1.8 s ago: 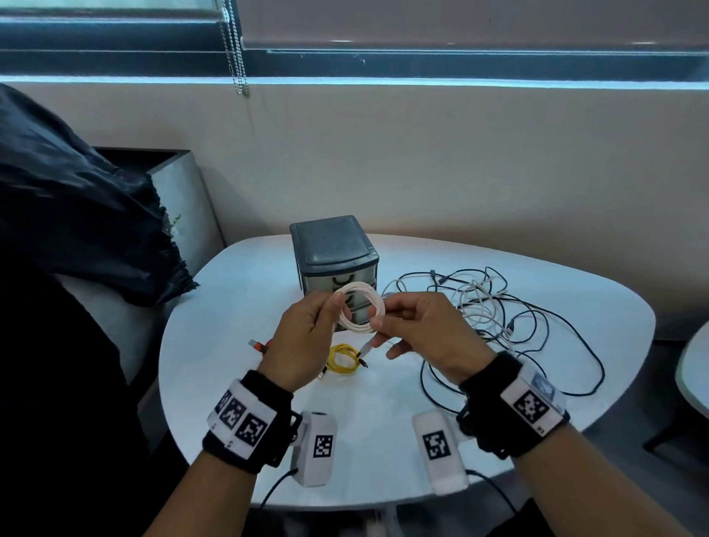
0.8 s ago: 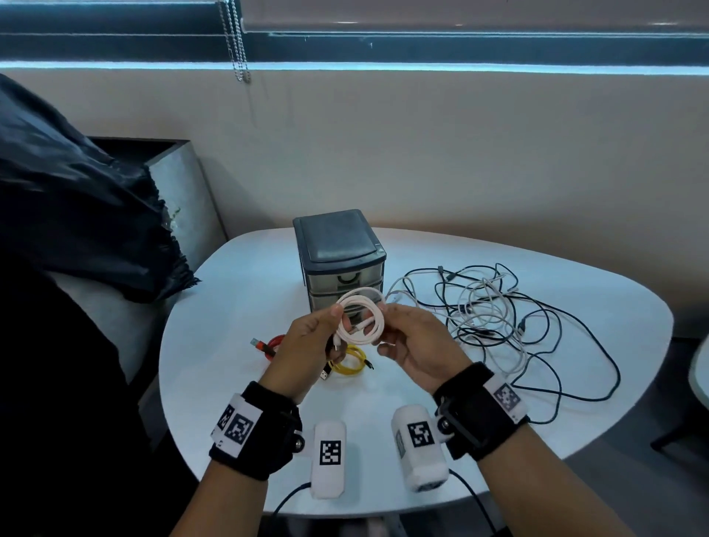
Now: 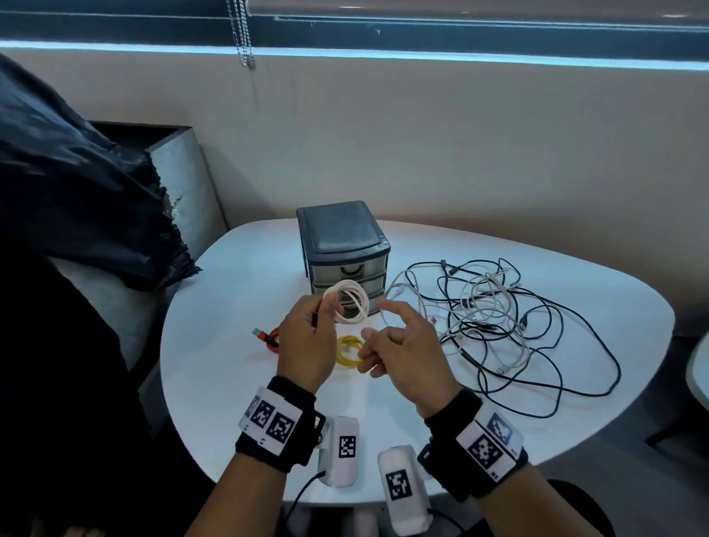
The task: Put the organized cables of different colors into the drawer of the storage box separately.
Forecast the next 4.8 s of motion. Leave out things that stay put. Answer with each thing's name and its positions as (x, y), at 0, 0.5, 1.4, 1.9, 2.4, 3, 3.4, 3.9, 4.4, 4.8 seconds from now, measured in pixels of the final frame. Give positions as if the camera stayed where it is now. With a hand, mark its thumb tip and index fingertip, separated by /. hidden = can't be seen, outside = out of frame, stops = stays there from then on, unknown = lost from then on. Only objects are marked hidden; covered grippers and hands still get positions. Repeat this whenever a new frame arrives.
thin white cable: (348, 301) (363, 322) (381, 350) (374, 349) (379, 348) (373, 353) (363, 358) (346, 395) (306, 387) (274, 381)
left hand: (329, 293)/(339, 315) (347, 323)/(360, 330) (366, 337)/(378, 338) (362, 330)/(377, 329) (366, 332)/(371, 325) (367, 323)/(374, 320) (361, 322)/(365, 332) (338, 365)/(340, 371) (267, 360)/(259, 354) (381, 332)/(378, 323)
right hand: (366, 324)/(373, 304) (378, 330)/(373, 339) (415, 326)/(412, 326) (387, 346)/(378, 343) (371, 361)/(377, 348) (372, 336)/(394, 358) (374, 352)/(381, 370) (357, 387)/(371, 402) (328, 387)/(330, 403) (410, 380)/(407, 393)

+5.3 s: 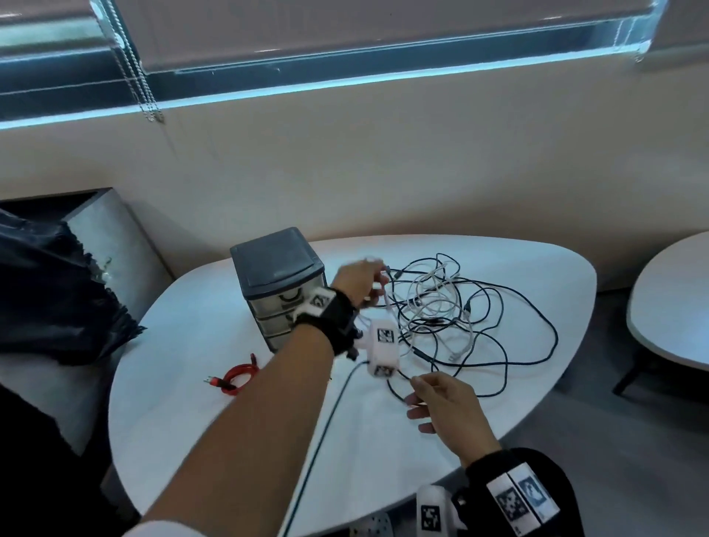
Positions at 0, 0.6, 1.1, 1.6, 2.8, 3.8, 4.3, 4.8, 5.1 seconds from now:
thicker off-white cable: (388, 290) (387, 85) (394, 197) (387, 231) (338, 242) (280, 348) (293, 361) (316, 379) (274, 373)
left hand: (382, 259)/(387, 267) (320, 26)/(336, 51) (377, 199)/(383, 200) (366, 259)/(367, 280) (291, 269)/(304, 305) (269, 288)/(290, 289) (276, 346)/(301, 343) (310, 372)/(329, 390) (251, 342)/(280, 338)
right hand: (415, 378)/(411, 388) (419, 349)/(413, 357) (408, 220)/(387, 267) (443, 173)/(421, 196) (376, 215)/(367, 211) (300, 386)/(295, 404) (318, 370)/(313, 390) (345, 336)/(341, 343) (311, 433)/(299, 445)

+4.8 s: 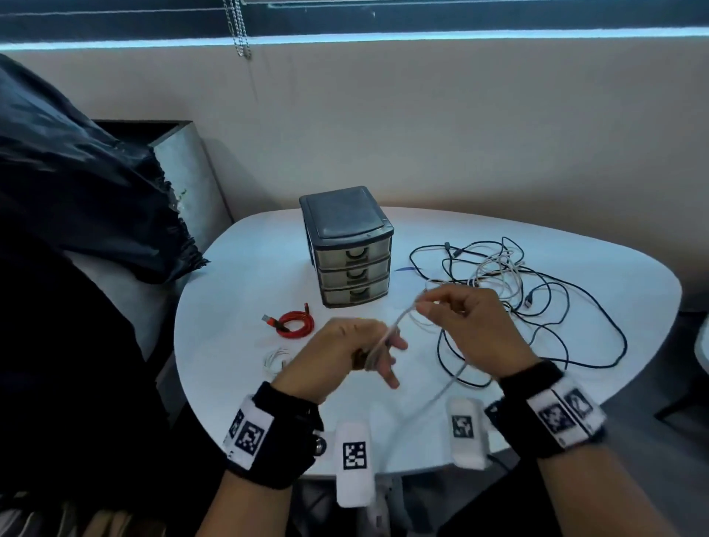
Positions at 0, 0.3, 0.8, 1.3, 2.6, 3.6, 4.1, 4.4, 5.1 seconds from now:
thicker off-white cable: (388, 335) (346, 323) (389, 343) (379, 360) (373, 372) (387, 364) (371, 362) (357, 365) (333, 376)
left hand: (385, 327)/(402, 348) (330, 288)/(356, 290) (379, 321)/(409, 333) (373, 338)/(397, 369) (359, 326)/(375, 364) (371, 327)/(375, 361) (346, 329)/(352, 365) (331, 341)/(350, 371) (304, 384)/(302, 388)
right hand: (421, 300)/(417, 306) (372, 385)/(358, 394) (415, 335)/(407, 340) (402, 331)/(389, 344) (387, 355)/(376, 352) (380, 367)/(381, 363) (386, 370)/(392, 352) (376, 368)/(385, 368) (355, 369)/(359, 374)

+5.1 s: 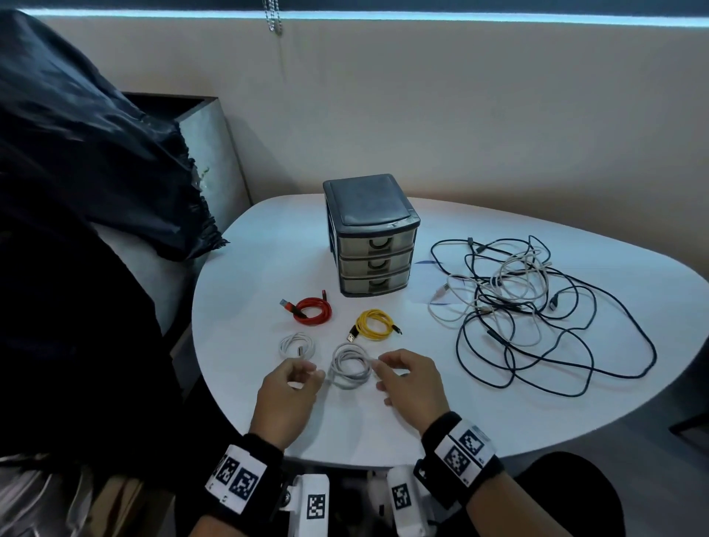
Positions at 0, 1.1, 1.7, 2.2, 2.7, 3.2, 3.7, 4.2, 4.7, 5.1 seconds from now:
thicker off-white cable: (350, 365) (358, 365) (377, 339) (390, 345) (380, 359) (391, 351) (376, 345) (384, 343) (360, 365) (351, 361)
left hand: (321, 371)/(319, 375) (353, 361)/(363, 364) (358, 327)/(380, 321) (365, 337)/(377, 326) (361, 328)/(368, 331) (369, 327)/(375, 333) (362, 329)/(367, 318) (372, 326)/(381, 317) (352, 344)/(355, 340) (336, 364)/(327, 345)
right hand: (373, 360)/(376, 365) (356, 351)/(351, 352) (389, 310)/(379, 314) (386, 311)/(376, 318) (371, 328)/(364, 327) (378, 324)/(387, 327) (382, 343)/(396, 331) (410, 329)/(419, 334) (379, 361)/(386, 364) (365, 352)/(374, 358)

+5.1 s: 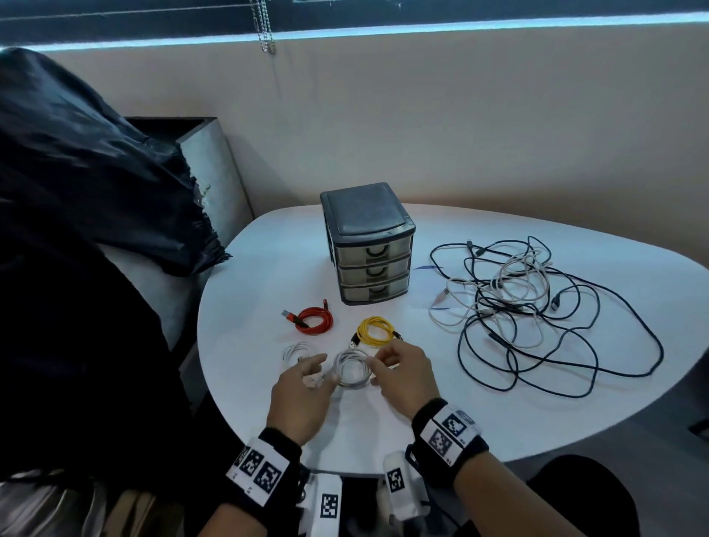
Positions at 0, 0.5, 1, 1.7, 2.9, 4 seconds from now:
thicker off-white cable: (352, 369) (352, 372) (357, 355) (384, 344) (393, 329) (388, 317)
left hand: (337, 372)/(328, 354) (342, 367)/(330, 355) (352, 325)/(356, 352) (371, 312)/(380, 348) (367, 309)/(393, 321) (363, 291)/(393, 308)
right hand: (366, 360)/(375, 365) (367, 369)/(374, 374) (391, 348)/(395, 352) (390, 338)/(405, 328) (426, 325)/(422, 349) (395, 343)/(395, 329)

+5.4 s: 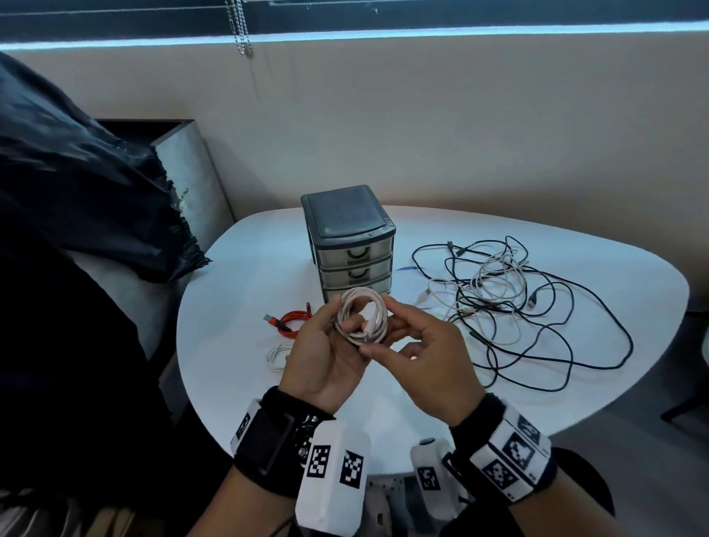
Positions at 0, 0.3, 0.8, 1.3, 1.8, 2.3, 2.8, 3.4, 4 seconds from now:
thicker off-white cable: (362, 316) (361, 315) (355, 328) (376, 335) (384, 369) (377, 336) (377, 328) (380, 347) (354, 378)
left hand: (344, 297)/(368, 304) (340, 296)/(367, 306) (350, 299)/(357, 320) (357, 303)/(360, 325) (386, 353)/(361, 377) (360, 304)/(380, 329) (359, 300)/(381, 318) (379, 341)/(390, 319) (358, 364)/(359, 364)
right hand: (362, 346)/(375, 292) (348, 344)/(368, 300) (371, 344)/(386, 370) (438, 313)/(445, 330) (434, 330)/(439, 344) (393, 345)/(390, 346) (392, 332)/(372, 329) (386, 337)/(402, 342) (368, 371)/(382, 383)

